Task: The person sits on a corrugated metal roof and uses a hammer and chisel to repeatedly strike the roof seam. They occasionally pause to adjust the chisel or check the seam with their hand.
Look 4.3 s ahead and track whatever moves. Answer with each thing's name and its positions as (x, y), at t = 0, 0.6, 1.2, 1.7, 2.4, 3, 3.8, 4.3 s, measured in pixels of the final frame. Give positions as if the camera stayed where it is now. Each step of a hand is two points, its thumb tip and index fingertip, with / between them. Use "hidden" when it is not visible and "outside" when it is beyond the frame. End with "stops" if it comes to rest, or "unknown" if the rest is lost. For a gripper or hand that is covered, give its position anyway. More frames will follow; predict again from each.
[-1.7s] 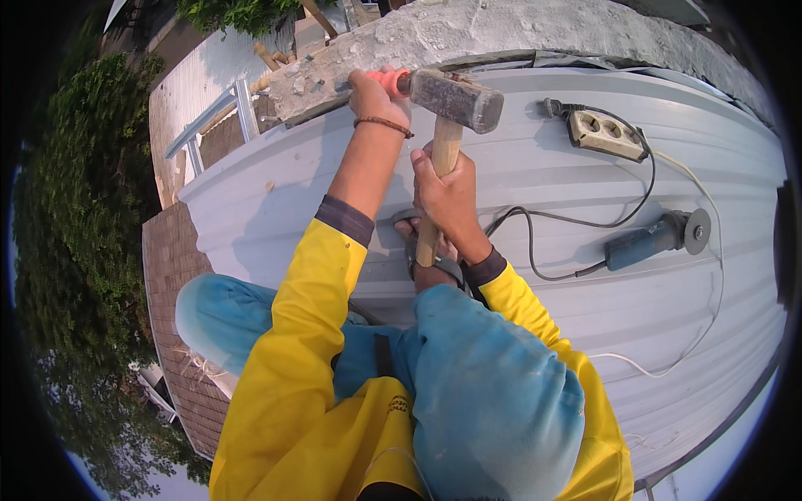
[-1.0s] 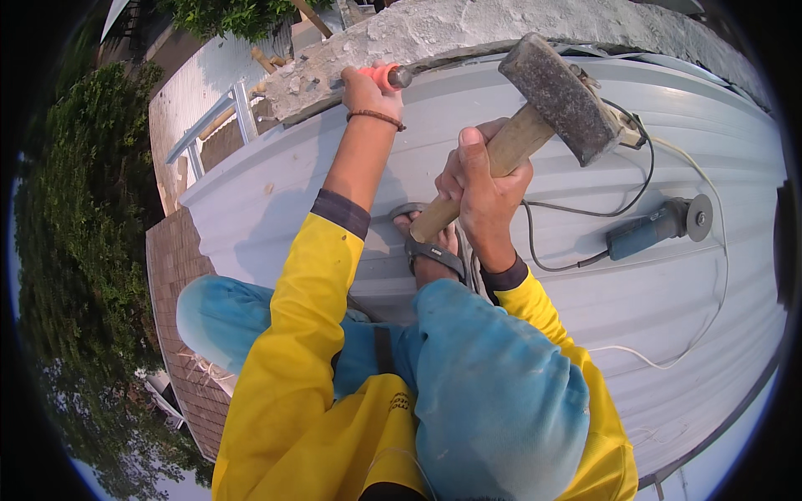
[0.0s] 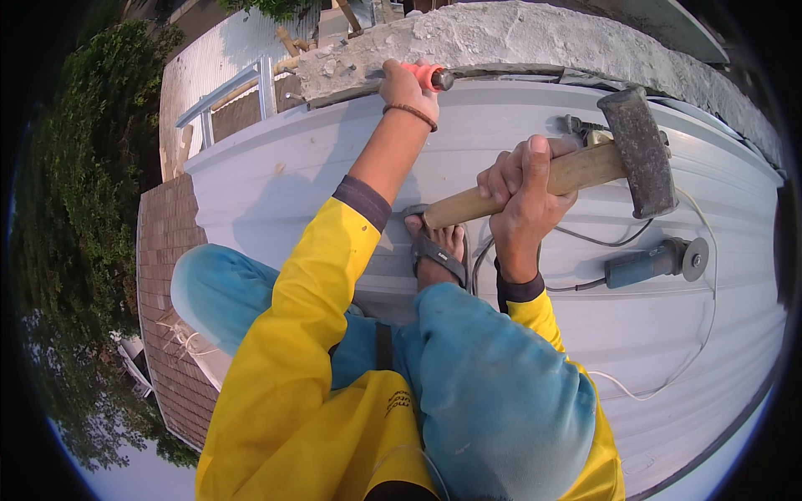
sledge hammer with wooden handle: (591, 165) (468, 134) (517, 164) (522, 162) (508, 163) (599, 195) (501, 152) (478, 156)
chisel with orange grip: (420, 76) (425, 71) (437, 92) (430, 103) (426, 94) (425, 95) (417, 91) (409, 98)
left hand: (387, 62)/(408, 64) (401, 60)/(417, 65) (408, 64)/(422, 77) (398, 78)/(416, 89) (398, 73)/(410, 80) (398, 73)/(408, 80) (393, 70)/(402, 76) (381, 76)/(391, 81)
right hand: (507, 144)/(504, 154) (459, 147)/(466, 138) (490, 177)/(496, 186) (488, 172)/(490, 186) (475, 168)/(477, 181) (542, 157)/(533, 174) (467, 160)/(472, 173) (442, 171)/(448, 180)

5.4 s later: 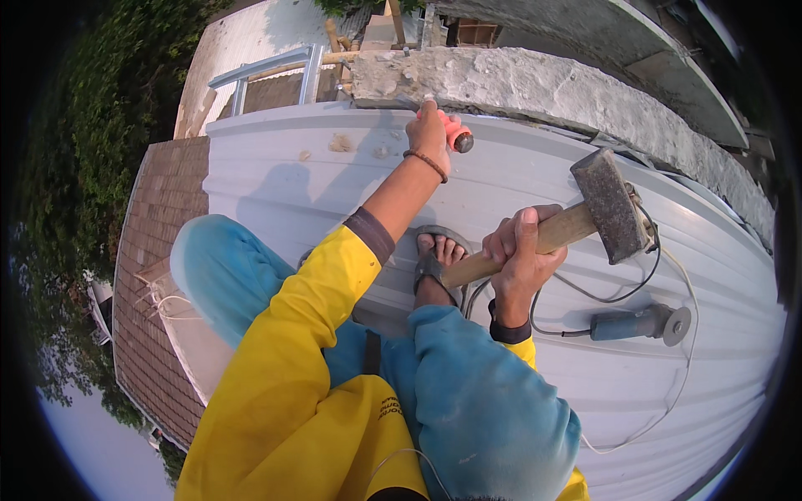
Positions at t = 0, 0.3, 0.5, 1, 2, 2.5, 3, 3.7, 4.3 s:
sledge hammer with wooden handle: (570, 224) (504, 207) (499, 197) (467, 177) (460, 180) (460, 178) (458, 173) (612, 226) (577, 231)
chisel with orange grip: (449, 128) (440, 121) (436, 115) (432, 108) (427, 108) (427, 106) (425, 101) (429, 107) (429, 107)
left hand: (431, 98)/(437, 110) (422, 93)/(430, 101) (417, 93)/(421, 98) (418, 87)/(422, 91) (413, 86)/(424, 92) (413, 84)/(425, 89) (412, 83)/(418, 87) stops
right hand: (531, 208)/(529, 221) (474, 194)/(475, 206) (464, 195)/(468, 210) (439, 187)/(447, 200) (433, 192)/(438, 200) (433, 187)/(435, 199) (426, 182)/(434, 191) (537, 194)/(524, 200) (504, 174)/(501, 182)

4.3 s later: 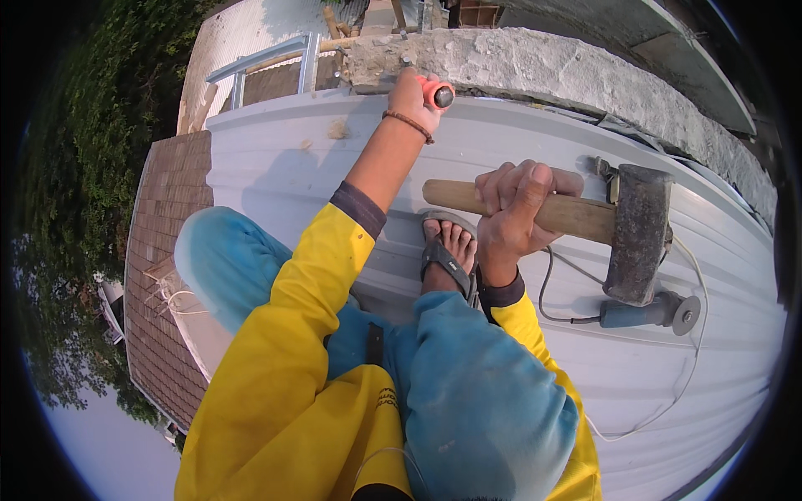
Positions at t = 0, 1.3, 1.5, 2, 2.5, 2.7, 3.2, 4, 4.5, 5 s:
sledge hammer with wooden handle: (586, 219) (559, 167) (545, 183) (497, 156) (466, 154) (466, 164) (504, 173) (464, 194) (464, 220) (467, 240)
chisel with orange grip: (431, 90) (426, 85) (429, 86) (429, 88) (428, 90) (414, 123) (401, 132) (399, 128) stops
left hand: (409, 71)/(417, 75) (408, 67)/(416, 69) (407, 68)/(414, 70) (409, 67)/(417, 71) (410, 69)/(419, 76) (411, 92)/(419, 109) (400, 109)/(411, 127) (402, 109)/(406, 125) stops
right hand: (510, 160)/(507, 167) (508, 161)/(505, 173) (490, 146)/(489, 157) (460, 151)/(465, 161) (438, 163)/(444, 175) (436, 182)/(443, 191) (465, 183)/(476, 183) (486, 187)/(476, 180) (476, 197)/(470, 193) (480, 190)/(472, 187)

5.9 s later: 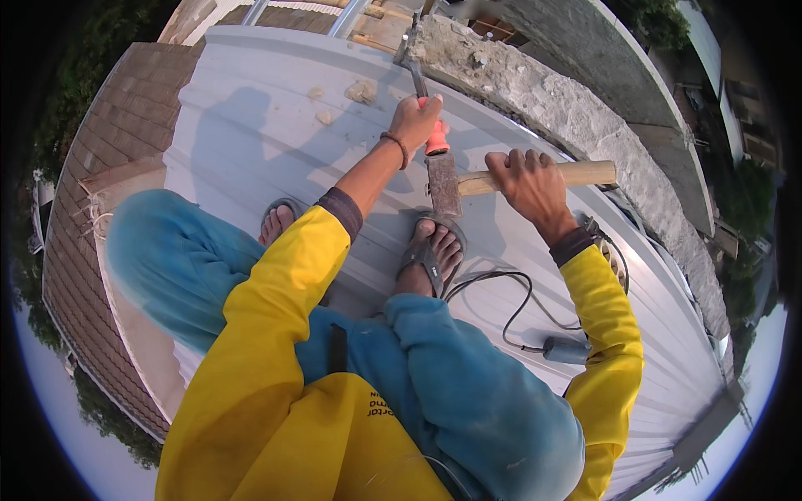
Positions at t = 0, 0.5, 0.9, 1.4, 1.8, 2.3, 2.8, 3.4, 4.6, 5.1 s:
sledge hammer with wooden handle: (475, 183) (472, 224) (509, 238) (490, 201) (490, 188) (483, 203) (479, 210) (501, 195) (493, 169) (487, 162)
chisel with orange grip: (431, 120) (405, 101) (452, 107) (448, 107) (449, 108) (442, 107) (434, 106) (453, 101) (468, 94) (466, 91)
left hand: (441, 98)/(437, 116) (422, 108)/(404, 104) (462, 86)/(458, 103) (462, 85)/(456, 98) (464, 88)/(456, 101) (460, 86)/(453, 100) (453, 92)/(443, 105) (462, 77)/(459, 91) (466, 68)/(466, 75) (461, 63)/(462, 73)
right hand: (505, 173)/(503, 163) (495, 230)/(490, 216) (503, 223)/(519, 221) (496, 209)/(502, 198) (506, 189)/(506, 179) (508, 193)/(506, 183) (505, 200)/(503, 189) (505, 204)/(510, 192) (462, 162)/(459, 178) (450, 160)/(447, 172)

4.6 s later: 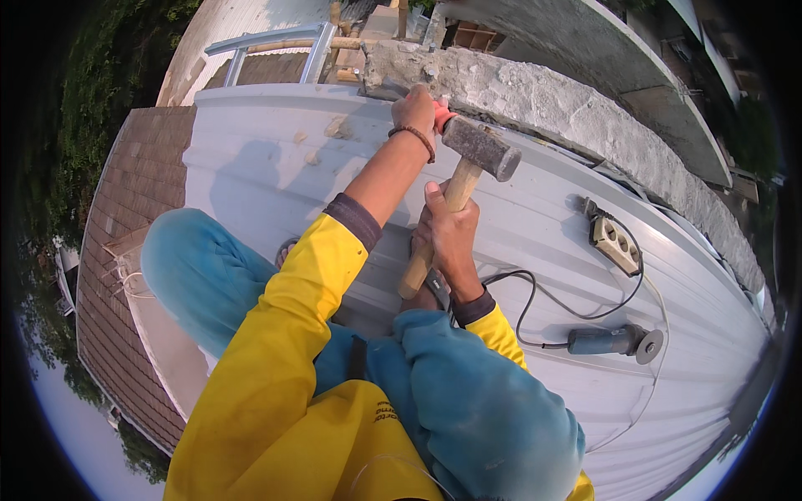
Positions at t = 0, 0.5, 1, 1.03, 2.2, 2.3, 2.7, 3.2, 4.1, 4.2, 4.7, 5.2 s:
sledge hammer with wooden handle: (464, 179) (460, 173) (467, 187) (471, 193) (429, 187) (417, 215) (432, 197) (422, 209) (431, 194) (431, 213) (441, 275) (448, 286)
chisel with orange grip: (434, 111) (431, 108) (397, 133) (397, 134) (394, 121) (392, 128) (394, 128) (392, 128) (393, 123) (394, 125) (404, 117) (407, 114)
left hand: (425, 86)/(428, 93) (419, 83)/(423, 92) (409, 98)/(405, 119) (410, 100)/(406, 120) (411, 106)/(405, 122) (412, 108)/(405, 124) (409, 109)/(403, 123) (409, 106)/(402, 121) (411, 101)/(404, 114) (409, 104)/(403, 117) (415, 92)/(413, 104) (412, 95)/(415, 105)
right hand: (430, 179)/(433, 195) (423, 180)/(423, 192) (438, 193)/(444, 205) (442, 198)/(450, 204) (454, 189)/(452, 177) (443, 217)/(439, 204) (459, 199)/(454, 188) (449, 212)/(439, 194) (455, 195)/(453, 181) (449, 219)/(447, 202) (433, 232)/(434, 216) (449, 226)/(446, 220)

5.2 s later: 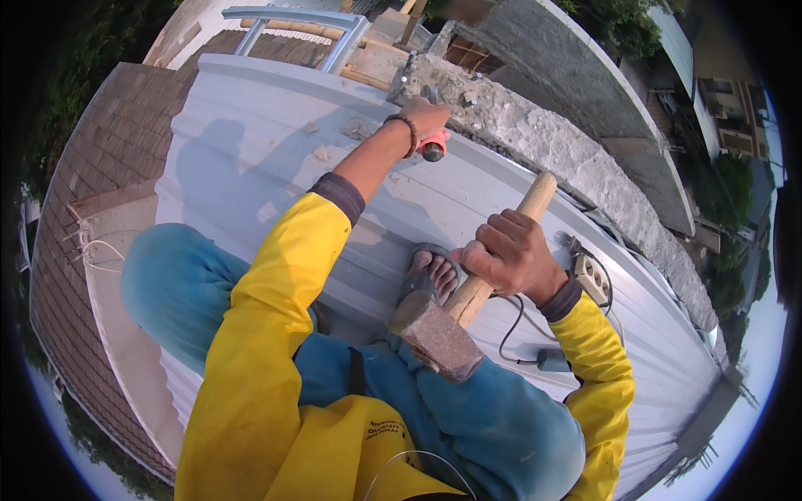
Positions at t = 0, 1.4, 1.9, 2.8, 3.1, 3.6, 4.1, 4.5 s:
sledge hammer with wooden handle: (465, 303) (456, 271) (458, 213) (462, 232) (438, 283) (438, 301) (442, 298) (436, 274)
right hand: (470, 249)/(472, 243) (469, 240)/(468, 231) (469, 222)/(467, 212) (473, 225)/(472, 214) (465, 246)/(462, 237) (462, 256)/(459, 244) (465, 243)/(464, 233) (463, 245)/(458, 236)

